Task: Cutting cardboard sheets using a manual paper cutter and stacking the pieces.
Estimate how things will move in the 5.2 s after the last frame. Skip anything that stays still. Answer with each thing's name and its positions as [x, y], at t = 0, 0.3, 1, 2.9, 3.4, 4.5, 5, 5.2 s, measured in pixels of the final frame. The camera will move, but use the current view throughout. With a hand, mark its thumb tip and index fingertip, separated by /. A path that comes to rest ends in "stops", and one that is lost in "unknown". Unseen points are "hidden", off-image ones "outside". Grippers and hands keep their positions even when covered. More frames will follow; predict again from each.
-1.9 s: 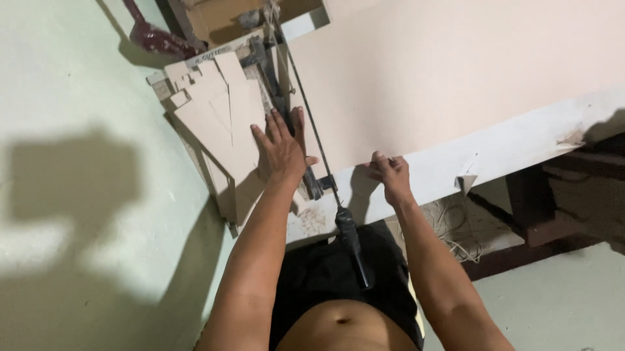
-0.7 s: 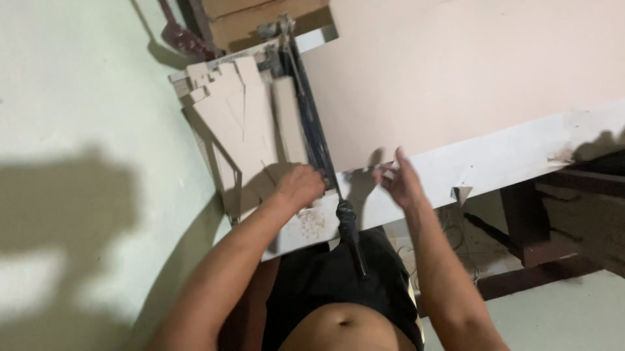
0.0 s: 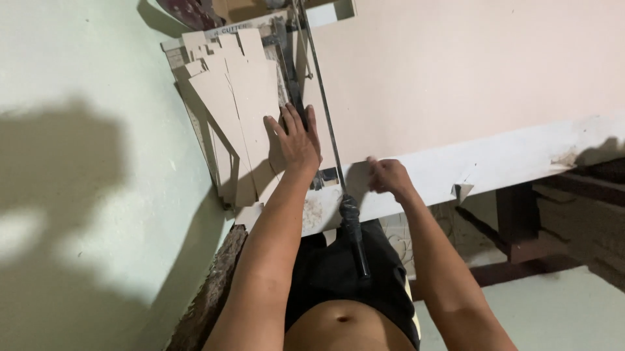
large beige cardboard sheet: [478, 74] [478, 73] [478, 81] [489, 75] [471, 87] [480, 82] [468, 80] [463, 76]
beige cardboard strip: hidden hidden hidden [281, 108] [260, 112] [260, 112] hidden hidden
beige cardboard strip: hidden hidden hidden hidden hidden [308, 107] [259, 108] [259, 108]
left hand: [319, 160]/[305, 113] [318, 160]/[307, 103] [323, 178]/[316, 180] [318, 181]/[312, 185] [326, 157]/[303, 122] [325, 173]/[318, 173] [315, 148]/[307, 125] [323, 154]/[310, 105]
right hand: [371, 152]/[367, 171] [321, 249]/[353, 191] [399, 144]/[395, 152] [405, 144]/[408, 156] [380, 157]/[377, 162] [386, 166]/[393, 163] [375, 152]/[371, 160] [374, 146]/[371, 159]

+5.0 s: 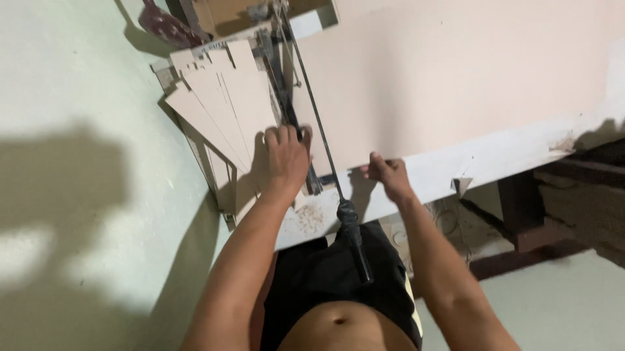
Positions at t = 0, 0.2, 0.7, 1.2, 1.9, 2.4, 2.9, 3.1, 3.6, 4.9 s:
large beige cardboard sheet: [457, 78] [452, 74] [460, 66] [460, 66] [443, 80] [451, 73] [451, 73] [451, 77] [430, 74] [441, 97]
beige cardboard strip: hidden hidden [301, 98] [303, 101] [254, 116] [254, 116] hidden hidden hidden hidden
beige cardboard strip: hidden hidden hidden hidden hidden [303, 105] [305, 109] [265, 120] [258, 117] hidden
left hand: [312, 155]/[302, 133] [320, 161]/[303, 114] [317, 163]/[303, 113] [334, 164]/[325, 164] [317, 161]/[296, 123] [311, 159]/[300, 113] [332, 160]/[330, 151] [291, 186]/[296, 180] [322, 161]/[302, 115] [291, 195]/[293, 180]
right hand: [372, 154]/[368, 162] [370, 149]/[368, 161] [344, 220]/[350, 190] [372, 181]/[377, 173] [369, 159]/[367, 167] [342, 220]/[348, 188] [388, 169]/[387, 169] [406, 147]/[409, 157] [378, 151]/[376, 156] [402, 159]/[400, 169]

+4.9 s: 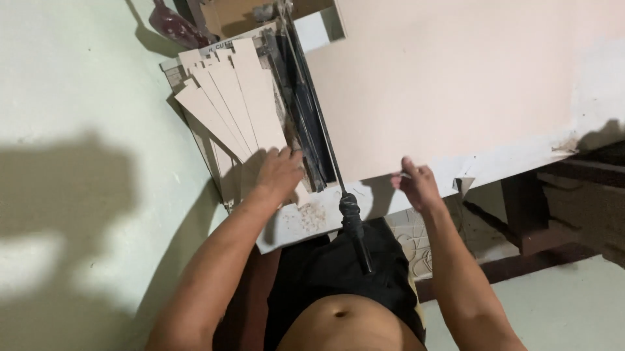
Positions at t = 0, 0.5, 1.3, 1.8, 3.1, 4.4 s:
large beige cardboard sheet: [439, 98] [422, 82] [431, 74] [428, 102] [419, 80] [419, 80]
beige cardboard strip: [264, 115] [258, 102] [258, 102] hidden hidden hidden
beige cardboard strip: hidden hidden [308, 104] [261, 110] [261, 101] [261, 101]
left hand: [292, 194]/[294, 179] [319, 162]/[302, 119] [321, 162]/[326, 145] [288, 178]/[297, 160] [335, 153]/[334, 149] [320, 158]/[305, 110]
right hand: [402, 159]/[400, 169] [377, 155]/[374, 170] [354, 222]/[369, 186] [390, 169]/[392, 170] [354, 215]/[364, 188] [340, 213]/[352, 189]

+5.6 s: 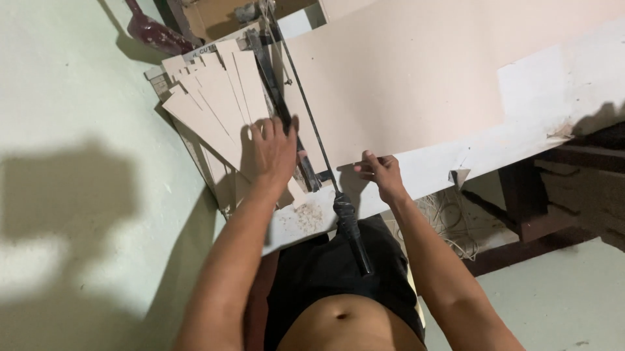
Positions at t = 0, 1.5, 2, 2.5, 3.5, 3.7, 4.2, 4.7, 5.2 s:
large beige cardboard sheet: [389, 86] [395, 78] [507, 69] [525, 97] [463, 69] [444, 75] [402, 107] [391, 76] [388, 77]
left hand: [296, 152]/[291, 126] [281, 179]/[291, 171] [302, 207]/[300, 190] [292, 234]/[284, 216] [294, 277]/[280, 261] [300, 274]/[288, 256] [305, 256]/[301, 235] [306, 167]/[296, 147] [309, 147]/[290, 98]
right hand: [364, 150]/[362, 157] [405, 152]/[411, 151] [516, 128]/[522, 140] outside/[615, 55] [418, 136]/[410, 140] [402, 144]/[402, 146] [367, 166]/[368, 173] [348, 148]/[347, 155] [345, 145]/[347, 163]

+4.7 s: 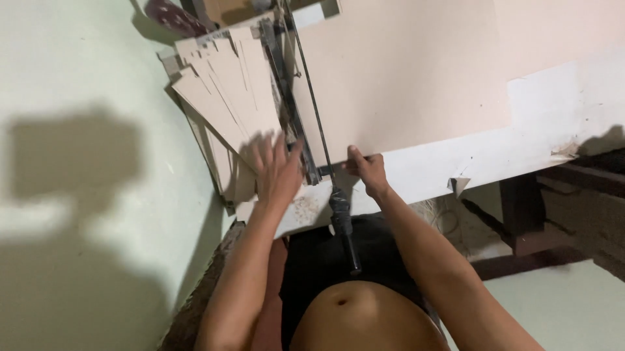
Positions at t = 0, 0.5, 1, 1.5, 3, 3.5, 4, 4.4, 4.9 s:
large beige cardboard sheet: [400, 83] [397, 83] [389, 75] [389, 75] [389, 75] [386, 79] [380, 85] stops
beige cardboard strip: hidden hidden hidden hidden [307, 92] [265, 108] [257, 95] hidden hidden
left hand: [307, 165]/[299, 143] [313, 145]/[299, 94] [313, 143]/[300, 93] [330, 157]/[329, 159] [316, 147]/[306, 102] [296, 180]/[294, 182] [320, 146]/[301, 107] [315, 146]/[302, 99] [316, 147]/[311, 106]
right hand: [351, 149]/[350, 156] [348, 147]/[349, 164] [336, 212]/[345, 182] [371, 168]/[374, 168] [334, 221]/[349, 184] [387, 142]/[391, 143] [366, 148]/[366, 152] [333, 223]/[346, 182] [330, 231]/[351, 182]

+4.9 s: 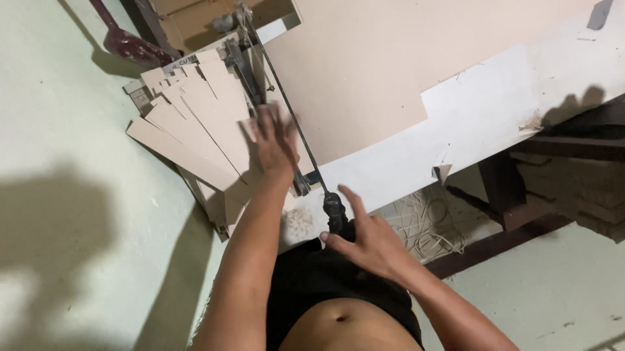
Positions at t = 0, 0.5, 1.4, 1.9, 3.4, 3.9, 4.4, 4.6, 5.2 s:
large beige cardboard sheet: [349, 86] [348, 93] [335, 89] [335, 89] [335, 89] [332, 91] [316, 92] [320, 90] [320, 90]
beige cardboard strip: [280, 105] [235, 123] [227, 110] hidden hidden hidden hidden hidden hidden
beige cardboard strip: hidden hidden hidden hidden [284, 108] [240, 127] [228, 112] stops
left hand: [299, 158]/[286, 118] [275, 194]/[274, 186] [299, 160]/[275, 113] [288, 148]/[298, 143] [300, 153]/[288, 117] [273, 186]/[273, 191] [301, 157]/[274, 120] [301, 157]/[273, 118] [299, 156]/[276, 111]
right hand: [328, 238]/[339, 186] [372, 145]/[375, 152] [333, 215]/[336, 187] [349, 189]/[350, 182] [335, 233]/[344, 187] [359, 141]/[360, 146] [339, 149]/[339, 158] [336, 161]/[338, 163] [338, 216]/[335, 183]

